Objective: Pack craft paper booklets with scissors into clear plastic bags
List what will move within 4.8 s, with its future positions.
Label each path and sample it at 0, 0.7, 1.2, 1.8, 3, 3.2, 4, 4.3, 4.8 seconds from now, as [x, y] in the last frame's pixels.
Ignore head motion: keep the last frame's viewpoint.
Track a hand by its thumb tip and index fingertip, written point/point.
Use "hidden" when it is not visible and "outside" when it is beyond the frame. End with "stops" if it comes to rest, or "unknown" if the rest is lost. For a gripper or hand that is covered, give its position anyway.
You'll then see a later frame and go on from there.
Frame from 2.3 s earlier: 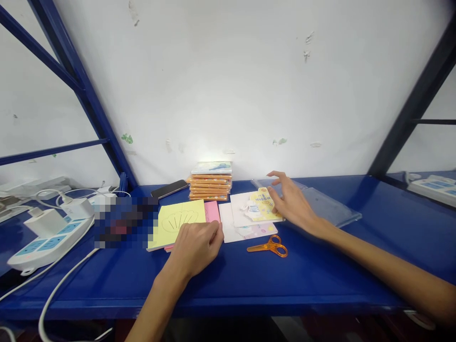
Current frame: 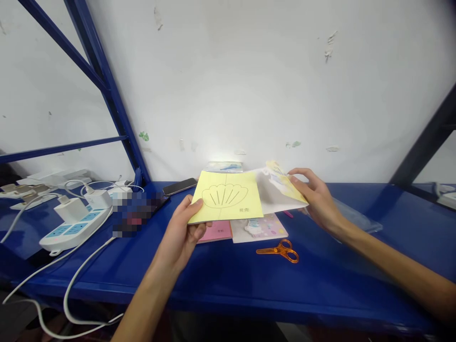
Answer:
yellow-topped craft paper stack: [227, 196] [247, 205] [254, 209] [257, 240] [261, 234] [247, 222] [220, 202] [211, 201] [218, 202]
yellow rabbit cover card: [281, 189] [256, 201] [264, 212] [267, 246] [272, 239] [260, 224] [234, 203] [225, 198] [229, 200]
clear plastic bag: [281, 187] [281, 187] [281, 187] [281, 187] [281, 187] [296, 191] [298, 175] [294, 178] [283, 174]
left hand: [207, 200]/[198, 208] [229, 206]/[221, 214] [233, 216]/[224, 223] [235, 247]/[239, 228] [267, 242]/[256, 214] [255, 228]/[238, 205] [234, 210]/[213, 190] [226, 205]/[209, 189] [222, 207]/[210, 192]
right hand: [290, 177]/[286, 175] [273, 204]/[257, 202] [277, 219]/[263, 209] [276, 260]/[251, 236] [304, 185]/[318, 197] [308, 178]/[316, 186] [323, 200]/[326, 211] [323, 192]/[325, 203] [310, 187]/[295, 193]

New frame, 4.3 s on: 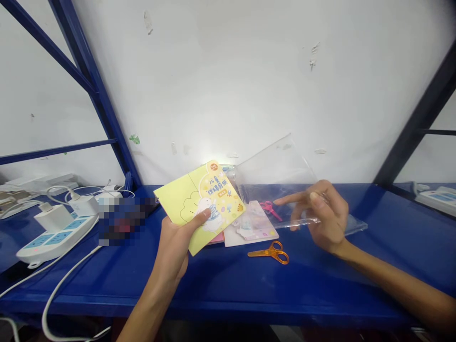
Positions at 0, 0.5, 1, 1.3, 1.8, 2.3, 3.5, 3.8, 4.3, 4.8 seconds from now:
yellow-topped craft paper stack: [201, 205] [208, 206] [211, 213] [206, 215] [203, 218] [197, 213] [200, 197] [236, 245] [270, 232] [278, 206]
yellow rabbit cover card: [215, 202] [219, 204] [222, 210] [217, 213] [214, 217] [209, 211] [213, 189] [240, 236] [268, 190] [264, 187]
clear plastic bag: [275, 182] hidden hidden hidden hidden [258, 183] [249, 176] [259, 196] [254, 219] [250, 241]
left hand: [216, 209]/[200, 193] [211, 211]/[200, 196] [211, 218]/[204, 203] [206, 219]/[201, 206] [203, 221]/[199, 208] [198, 217]/[193, 202] [204, 216]/[197, 198] [223, 231]/[229, 220] [222, 222]/[176, 180] [242, 226]/[237, 224]
right hand: [307, 194]/[310, 204] [296, 190]/[283, 195] [301, 186]/[281, 181] [301, 186]/[283, 177] [295, 190]/[279, 178] [283, 188]/[270, 192] [267, 203]/[294, 161] [266, 217]/[259, 199] [277, 213]/[271, 208] unknown

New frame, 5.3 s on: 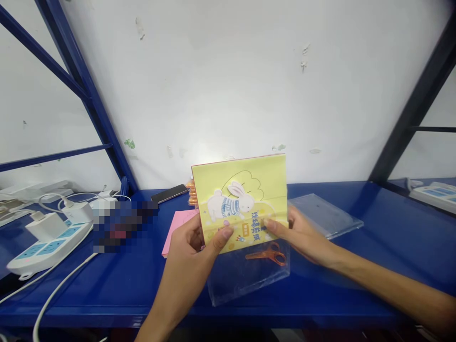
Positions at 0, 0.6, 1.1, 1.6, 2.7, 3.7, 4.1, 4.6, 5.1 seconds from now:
yellow-topped craft paper stack: [241, 202] [238, 246] [223, 244] stops
yellow rabbit cover card: [241, 217] [239, 256] [224, 252] stops
clear plastic bag: [249, 263] [239, 248] [223, 241] stops
pink scissors: hidden hidden [270, 205] [264, 193] [222, 200] [231, 219] [229, 218] [228, 219] [229, 226]
left hand: [234, 224]/[228, 207] [225, 221]/[220, 212] [208, 212]/[206, 208] [210, 212]/[213, 210] [213, 219]/[210, 213] [216, 218]/[212, 212] stops
right hand: [262, 224]/[246, 209] [275, 216]/[248, 214] [270, 208]/[278, 209] [267, 196]/[267, 198] [218, 212]/[214, 195] [223, 214]/[218, 214] [222, 217]/[217, 212] [229, 206]/[226, 205] [229, 217]/[228, 218]

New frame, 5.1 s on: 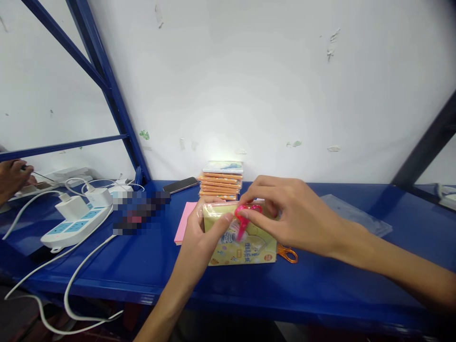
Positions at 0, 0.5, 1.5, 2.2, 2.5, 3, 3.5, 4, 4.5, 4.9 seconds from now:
yellow-topped craft paper stack: [240, 235] [240, 234] [240, 234] [241, 234] [241, 234] [240, 234] [241, 234] [241, 235] [241, 236] [231, 218]
yellow rabbit cover card: [241, 243] [241, 242] [241, 242] [241, 241] [241, 242] [240, 242] [241, 243] [241, 244] [241, 245] [233, 227]
clear plastic bag: [240, 233] [241, 232] [240, 232] [241, 232] [241, 232] [240, 232] [241, 232] [241, 234] [241, 235] [231, 218]
pink scissors: [246, 218] [240, 252] [240, 251] [240, 251] [239, 251] [239, 250] [241, 250] [240, 253] [240, 253] [240, 239]
left hand: [233, 212]/[226, 206] [234, 207]/[227, 206] [229, 208]/[223, 206] [227, 208]/[221, 206] [222, 211]/[219, 207] [219, 211]/[218, 207] [223, 212]/[218, 206] [224, 210]/[225, 205] [221, 217]/[224, 209] [208, 198]/[207, 195]
right hand: [246, 209]/[244, 210] [250, 211]/[246, 197] [268, 211]/[270, 214] [274, 210]/[272, 213] [275, 206]/[272, 214] [273, 211]/[271, 214] [260, 212]/[257, 210] [263, 219]/[263, 214] [266, 222]/[266, 215] [273, 241]/[255, 233]

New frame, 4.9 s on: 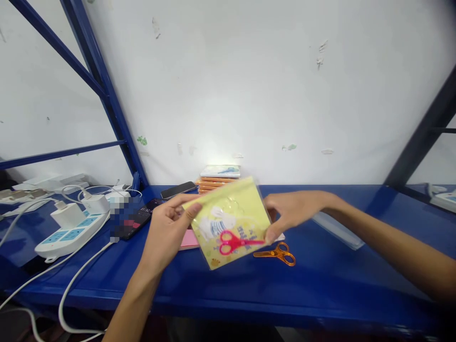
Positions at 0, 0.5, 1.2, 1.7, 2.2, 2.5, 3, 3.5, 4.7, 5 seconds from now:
yellow-topped craft paper stack: [228, 222] [224, 155] [225, 167] stops
yellow rabbit cover card: [230, 232] [224, 158] [225, 169] stops
clear plastic bag: [228, 222] [224, 155] [225, 167] stops
pink scissors: [237, 243] [224, 160] [223, 168] stops
pink-topped craft paper stack: [192, 236] [192, 236] [192, 236] [207, 226] [213, 227] [212, 226] [203, 230] [209, 230] [210, 223] [216, 221]
pale pink rabbit cover card: [277, 233] [277, 233] [277, 233] [252, 224] [255, 222] [254, 222] [255, 223] [259, 221] [257, 217] [260, 215]
left hand: [205, 204]/[204, 200] [145, 185]/[172, 186] [212, 237]/[196, 212] [198, 213]/[190, 204] [203, 224]/[195, 213] [202, 225]/[198, 213] [203, 227]/[194, 210] [210, 228]/[191, 210] [212, 238]/[199, 226] [211, 237]/[205, 219]
right hand: [269, 245]/[252, 237] [236, 164]/[241, 178] [253, 248]/[243, 221] [257, 245]/[250, 214] [255, 230]/[250, 206] [257, 224]/[250, 205] [263, 205]/[253, 197] [258, 210]/[259, 195] [260, 207]/[257, 196] [263, 204]/[260, 194]

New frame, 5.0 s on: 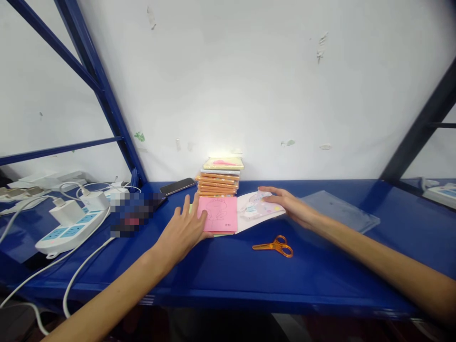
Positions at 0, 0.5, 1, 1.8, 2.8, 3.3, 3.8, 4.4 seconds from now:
pink-topped craft paper stack: [217, 215] [214, 208] [214, 210] [220, 218] [246, 214] [237, 204] [237, 211] [238, 212]
pale pink rabbit cover card: [259, 209] [260, 208] [260, 209] [261, 209] [264, 206] [260, 200] [253, 209] [253, 211]
left hand: [211, 232]/[205, 215] [205, 227]/[224, 231] [199, 232]/[217, 229] [220, 241]/[231, 242] [211, 207]/[205, 203] [226, 207]/[217, 193] [235, 212]/[225, 199] [240, 216]/[227, 200]
right hand: [262, 199]/[259, 189] [267, 192]/[260, 190] [268, 193]/[260, 190] [267, 193]/[258, 190] [260, 206]/[259, 201] [264, 208]/[261, 218] [260, 225]/[253, 237] [267, 230]/[259, 244]

